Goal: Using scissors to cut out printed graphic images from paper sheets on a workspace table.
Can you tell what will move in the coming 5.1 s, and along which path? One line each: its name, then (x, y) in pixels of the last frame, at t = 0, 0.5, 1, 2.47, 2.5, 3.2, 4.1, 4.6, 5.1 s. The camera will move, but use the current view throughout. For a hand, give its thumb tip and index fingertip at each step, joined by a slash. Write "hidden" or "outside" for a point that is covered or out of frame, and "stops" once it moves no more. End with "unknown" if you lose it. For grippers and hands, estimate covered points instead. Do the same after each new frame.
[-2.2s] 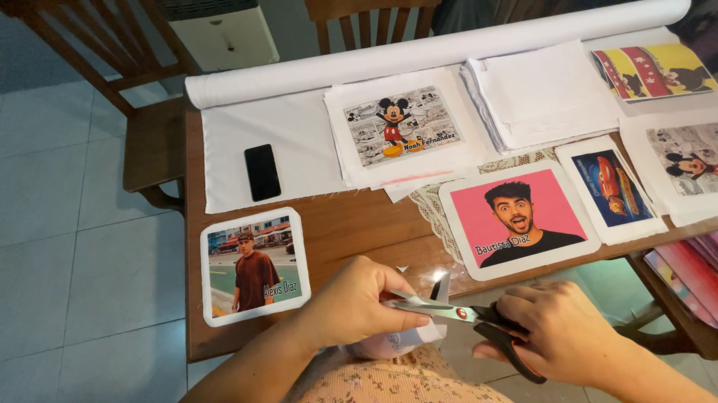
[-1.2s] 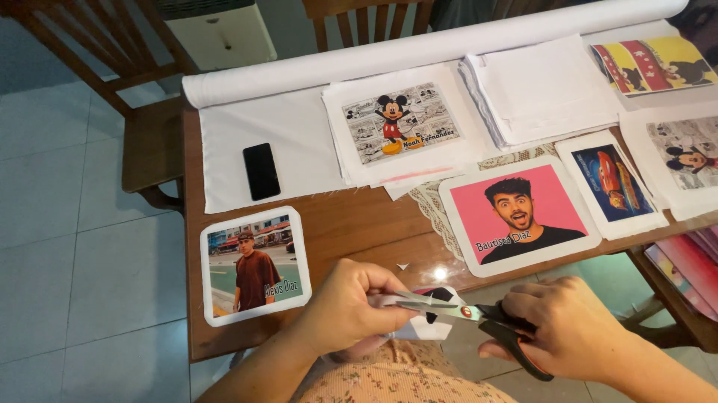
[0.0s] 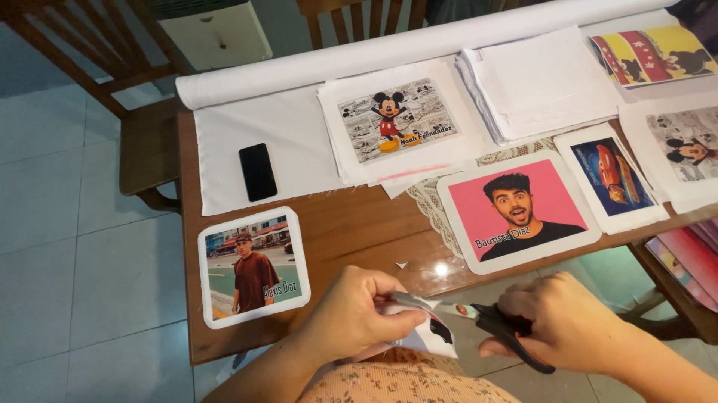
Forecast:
black-handled scissors: (471, 313) (470, 280) (544, 274) (464, 301) (464, 301) (469, 308) (470, 311) (468, 313) (468, 319)
pink portrait print (Bautista Diaz): (417, 334) (416, 317) (428, 292) (410, 323) (409, 323) (406, 329) (410, 326) (414, 331) (416, 340)
left hand: (426, 314)/(412, 324) (425, 338)/(425, 296) (375, 282)/(369, 274) (427, 311)/(429, 296) (428, 312)/(429, 296) (418, 315)/(414, 303) (414, 310)/(418, 302) (419, 318)/(419, 311) (425, 327)/(418, 322)
right hand: (481, 353)/(528, 329) (447, 317)/(473, 316) (512, 303)/(518, 294) (466, 332)/(507, 314) (466, 331)/(508, 315) (476, 344)/(519, 324) (474, 351)/(518, 328) (473, 358)/(521, 331) (475, 360)/(520, 334)

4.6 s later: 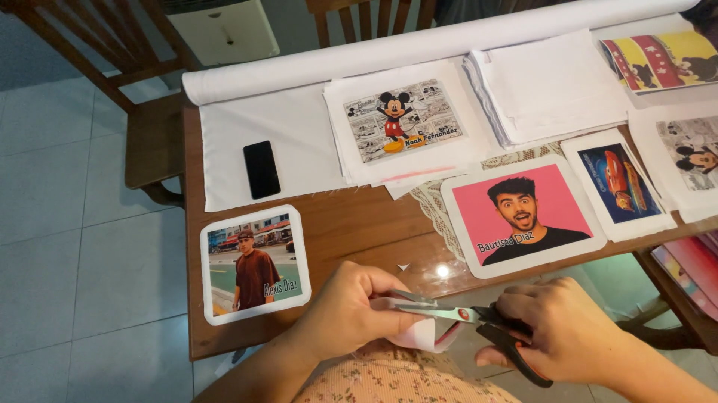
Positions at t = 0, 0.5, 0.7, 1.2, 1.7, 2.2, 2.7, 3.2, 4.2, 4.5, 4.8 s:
black-handled scissors: (472, 316) (472, 322) (473, 322) (471, 319) (454, 296) (545, 281) (510, 304) (462, 315) (473, 327) (474, 322) (468, 322)
pink portrait print (Bautista Diaz): (417, 332) (420, 342) (420, 343) (419, 344) (421, 342) (448, 322) (410, 299) (407, 346) (403, 359) (404, 350) (407, 345)
left hand: (423, 319)/(423, 312) (430, 328)/(422, 324) (426, 330)/(417, 326) (426, 327)/(419, 325) (438, 329)/(437, 313) (369, 303)/(392, 302) (391, 281)/(355, 295) (427, 329)/(437, 319) (422, 342)/(417, 346) (415, 326)/(417, 324) (408, 328)/(424, 317)
right hand: (476, 362)/(525, 335) (478, 363)/(524, 339) (483, 362)/(527, 338) (481, 358)/(525, 337) (438, 342)/(459, 336) (508, 325)/(517, 317) (509, 339)/(525, 329) (457, 365)/(492, 332) (480, 371)/(521, 347) (475, 367)/(528, 345) (471, 372)/(522, 345)

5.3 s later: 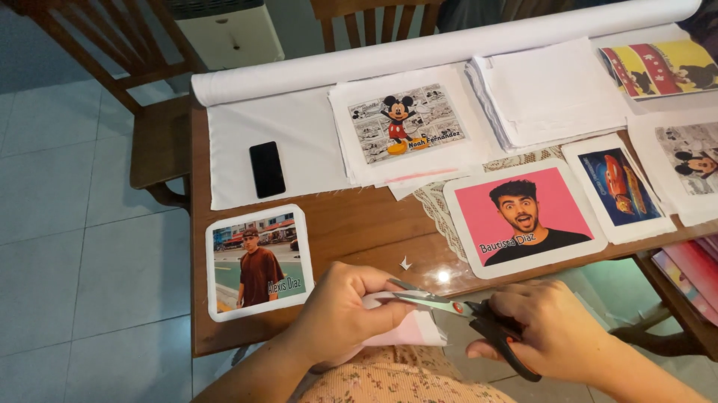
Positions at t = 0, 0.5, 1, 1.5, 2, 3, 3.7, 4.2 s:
black-handled scissors: (467, 310) (469, 313) (469, 316) (466, 320) (470, 307) (442, 288) (428, 288) (430, 286)
pink portrait print (Bautista Diaz): (404, 330) (408, 331) (407, 338) (412, 346) (409, 338) (163, 264) (254, 259) (255, 260)
left hand: (408, 307)/(420, 300) (409, 313)/(422, 305) (417, 318)/(413, 317) (422, 328)/(413, 327) (419, 318)/(417, 316) (220, 212)/(221, 216) (270, 224)/(270, 220) (243, 236)/(241, 234)
right hand: (469, 354)/(517, 333) (475, 359)/(523, 333) (476, 359)/(519, 336) (475, 363)/(520, 338) (472, 347)/(519, 330) (435, 307)/(451, 319) (422, 309)/(435, 318) (422, 304)/(436, 316)

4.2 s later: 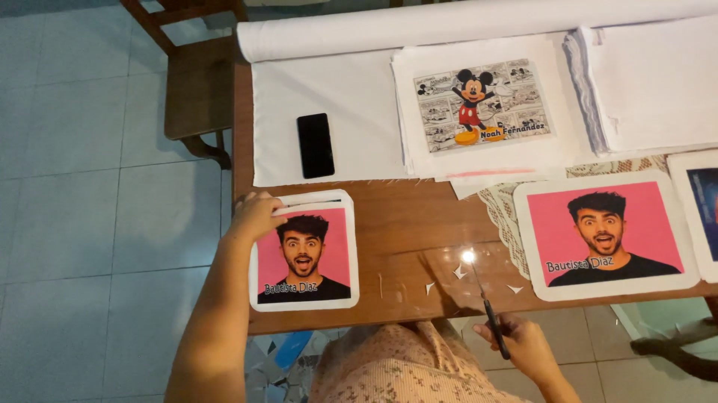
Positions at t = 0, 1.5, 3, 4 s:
black-handled scissors: (488, 308) (562, 367) (623, 329) (621, 312)
pink portrait print (Bautista Diaz): (303, 254) (337, 224) stops
Mickey Mouse comic print sheet: (480, 105) (480, 105) (495, 99) (495, 176)
left hand: (286, 218)/(283, 214) (591, 393)/(589, 397) (492, 162)/(490, 148) (476, 227)/(479, 237)
right hand: (477, 327)/(491, 341) (549, 401)/outside (604, 333)/(600, 343) (602, 325)/(598, 331)

